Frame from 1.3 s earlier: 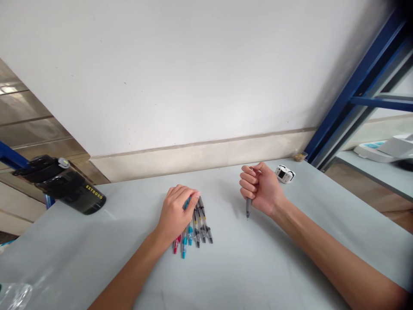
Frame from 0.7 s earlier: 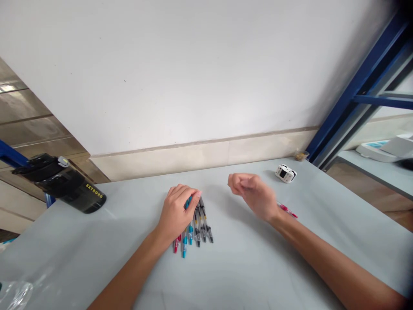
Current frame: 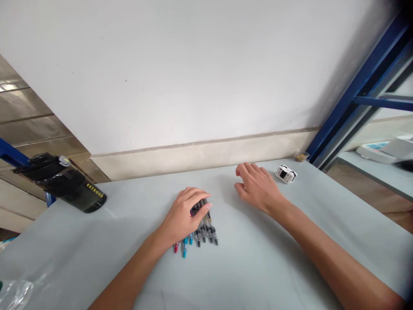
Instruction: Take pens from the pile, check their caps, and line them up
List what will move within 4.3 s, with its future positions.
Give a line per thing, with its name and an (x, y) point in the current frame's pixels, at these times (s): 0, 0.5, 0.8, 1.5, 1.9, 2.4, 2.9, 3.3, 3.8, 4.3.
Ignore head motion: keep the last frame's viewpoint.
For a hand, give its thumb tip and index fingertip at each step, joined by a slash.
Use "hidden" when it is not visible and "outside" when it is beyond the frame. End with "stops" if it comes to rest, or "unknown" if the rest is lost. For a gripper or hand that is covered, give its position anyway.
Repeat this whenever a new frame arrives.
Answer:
blue gel pen: hidden (248, 185) (236, 179) (217, 199) (211, 193) (211, 194) (211, 196) (209, 192) (207, 187) (207, 186)
left hand: (209, 205)/(213, 198) (211, 212)/(216, 214) (210, 210)/(215, 209) (206, 201)/(211, 199) (196, 192)/(198, 195) (201, 196)/(199, 196) (203, 198)/(203, 199) (194, 189)/(189, 207) (190, 186)/(187, 203) (190, 186)/(185, 203)
right hand: (241, 181)/(238, 179) (252, 187)/(250, 187) (233, 180)/(229, 177) (215, 203)/(211, 199) (217, 196)/(214, 199) (217, 197)/(216, 199) (216, 199)/(216, 196) (218, 193)/(214, 192) (223, 187)/(219, 187) (222, 187)/(220, 187)

